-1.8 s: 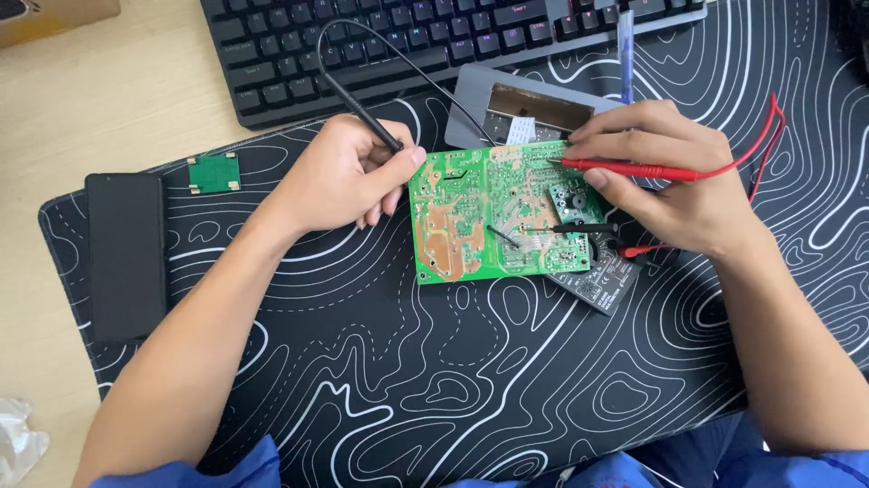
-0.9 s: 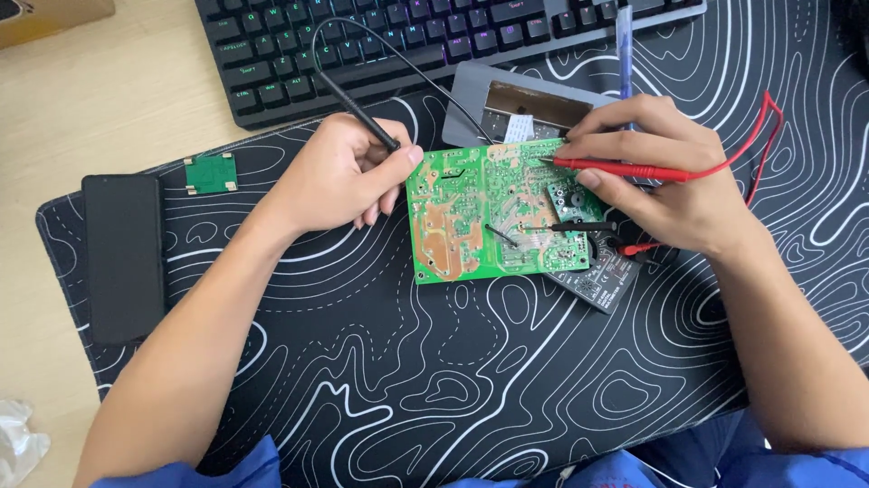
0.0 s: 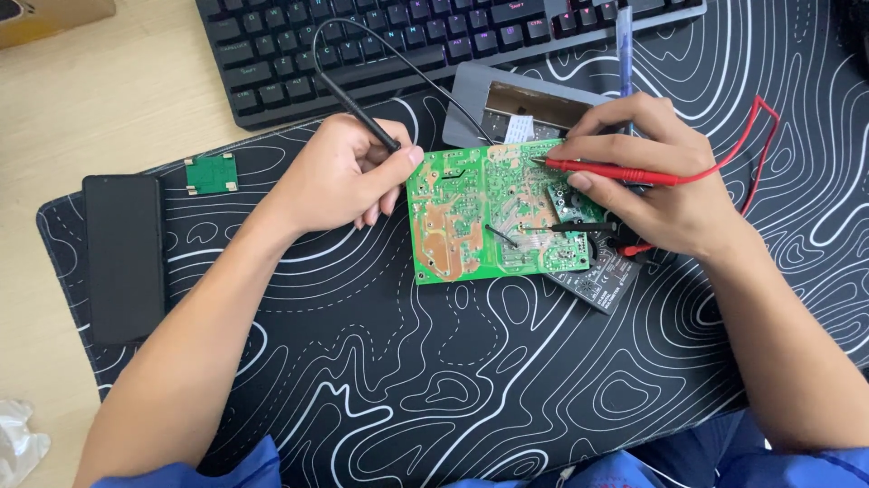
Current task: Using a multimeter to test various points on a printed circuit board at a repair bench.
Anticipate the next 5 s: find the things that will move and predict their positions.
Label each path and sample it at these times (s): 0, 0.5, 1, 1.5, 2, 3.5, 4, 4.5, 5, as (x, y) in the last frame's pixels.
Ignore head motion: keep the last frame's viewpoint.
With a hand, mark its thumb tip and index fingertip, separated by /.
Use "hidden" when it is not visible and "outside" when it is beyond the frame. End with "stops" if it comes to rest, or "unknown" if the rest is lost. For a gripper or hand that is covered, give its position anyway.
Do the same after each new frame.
red multimeter probe: (612, 172) (608, 174) (604, 170) (612, 171) (617, 171) (645, 161) (649, 160) (654, 157) (660, 154)
right hand: (572, 175)/(557, 153) (569, 178)/(554, 155) (566, 170)/(553, 150) (574, 174)/(556, 157) (577, 174)/(557, 160) (600, 161)/(583, 160) (603, 160)/(586, 160) (607, 159)/(590, 158) (614, 156)/(594, 156)

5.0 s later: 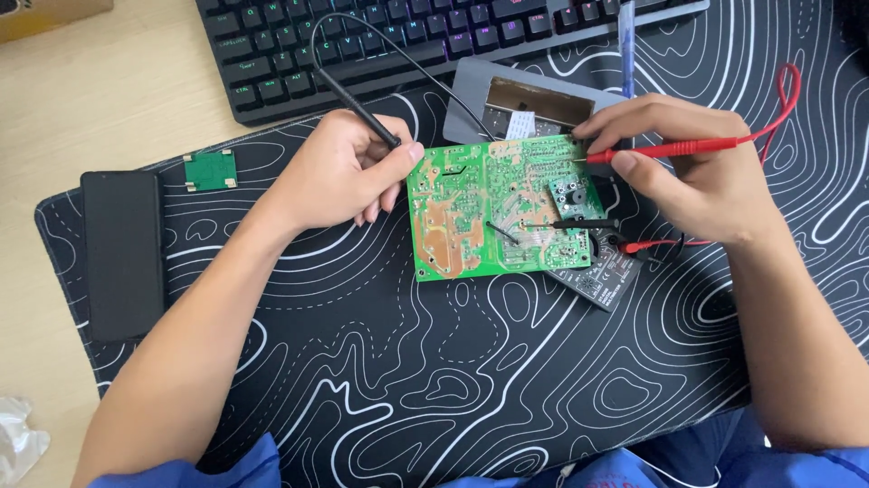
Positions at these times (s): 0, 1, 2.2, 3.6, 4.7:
red multimeter probe: (661, 150) (664, 141) (649, 144) (633, 153) (640, 154)
right hand: (615, 152)/(595, 152) (614, 142)/(592, 139) (600, 143)/(584, 140) (593, 160)/(575, 144) (596, 155)/(579, 143)

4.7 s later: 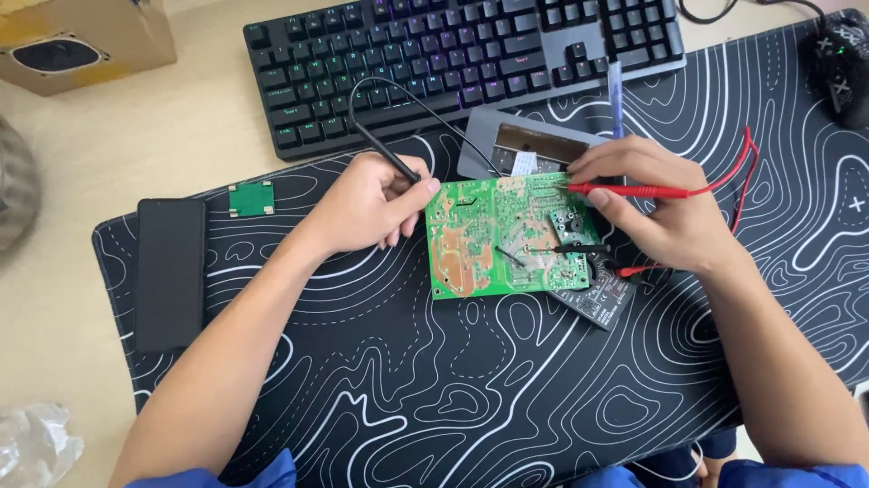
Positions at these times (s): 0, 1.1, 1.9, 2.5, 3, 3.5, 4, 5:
red multimeter probe: (627, 191) (615, 193) (617, 192) (609, 196) (606, 193) (618, 190) (640, 167) (608, 158)
right hand: (589, 192)/(575, 182) (578, 196)/(562, 179) (581, 196)/(567, 181) (573, 200)/(560, 181) (569, 196)/(557, 177) (579, 191)/(566, 179) (601, 176)/(619, 163) (626, 141)/(620, 145)

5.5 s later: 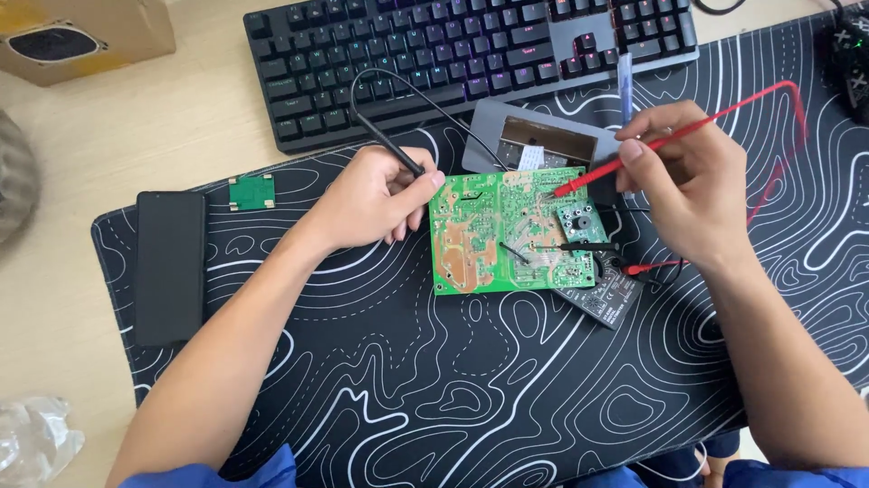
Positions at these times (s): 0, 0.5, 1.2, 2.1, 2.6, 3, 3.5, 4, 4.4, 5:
red multimeter probe: (612, 165) (598, 175) (607, 166) (590, 184) (594, 185) (609, 174) (614, 169) (623, 166) (631, 164) (618, 168)
right hand: (626, 142)/(626, 136) (614, 154)/(610, 156) (626, 148)/(619, 156) (607, 165)/(599, 170) (612, 167)/(606, 165) (629, 155)/(622, 156) (638, 146)/(630, 151) (646, 144)/(641, 149) (656, 139)/(652, 145) (636, 149)/(638, 152)

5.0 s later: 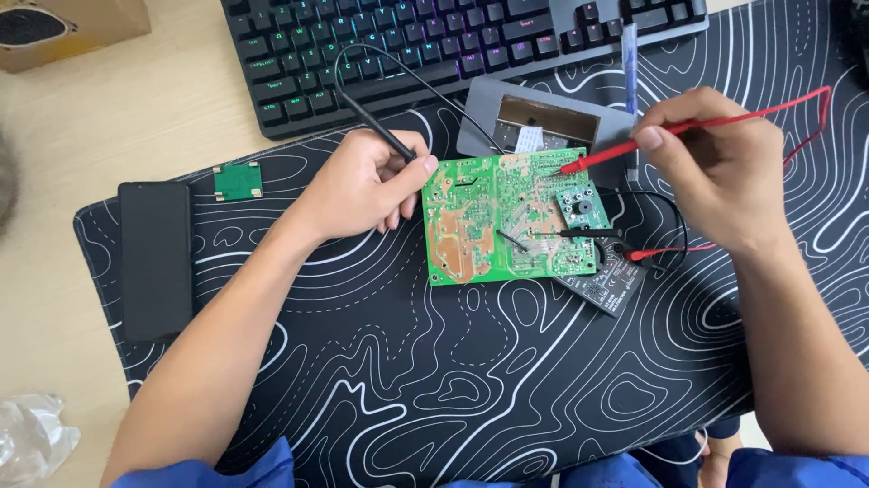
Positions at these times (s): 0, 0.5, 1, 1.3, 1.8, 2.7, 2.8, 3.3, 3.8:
red multimeter probe: (622, 149) (612, 162) (616, 168) (637, 155) (617, 106) (575, 106) (577, 103) (570, 108) (589, 117)
right hand: (641, 128)/(643, 131) (608, 167)/(612, 154) (613, 170)/(613, 160) (638, 147)/(633, 153) (613, 84)/(619, 101) (562, 92)/(573, 114) (566, 87)/(577, 110) (554, 90)/(563, 107) (572, 119)/(593, 139)

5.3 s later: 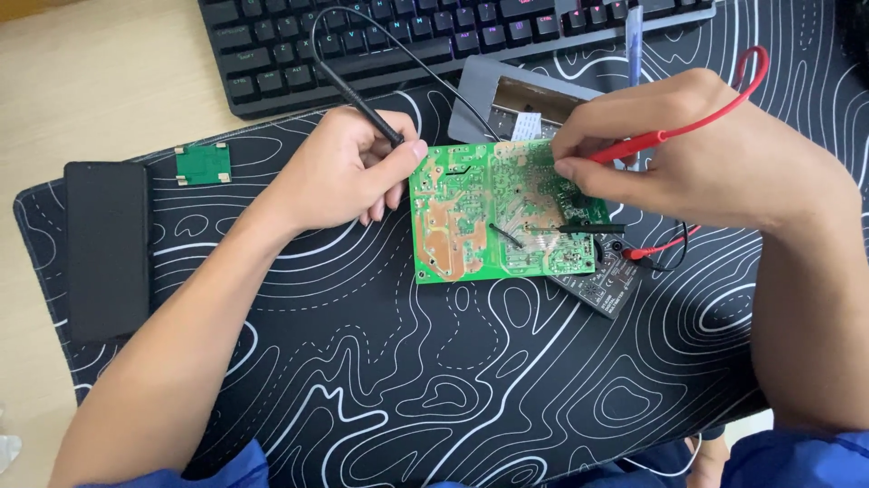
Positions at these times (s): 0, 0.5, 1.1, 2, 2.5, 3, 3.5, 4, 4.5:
red multimeter probe: (612, 152) (620, 146) (595, 143) (612, 120) (619, 122) (626, 110) (633, 104) (636, 103) (633, 96)
right hand: (563, 174)/(562, 168) (573, 163)/(572, 165) (545, 160)/(544, 158) (551, 143)/(552, 146) (559, 147)/(555, 147) (568, 145)/(562, 140) (577, 137)/(570, 141) stops

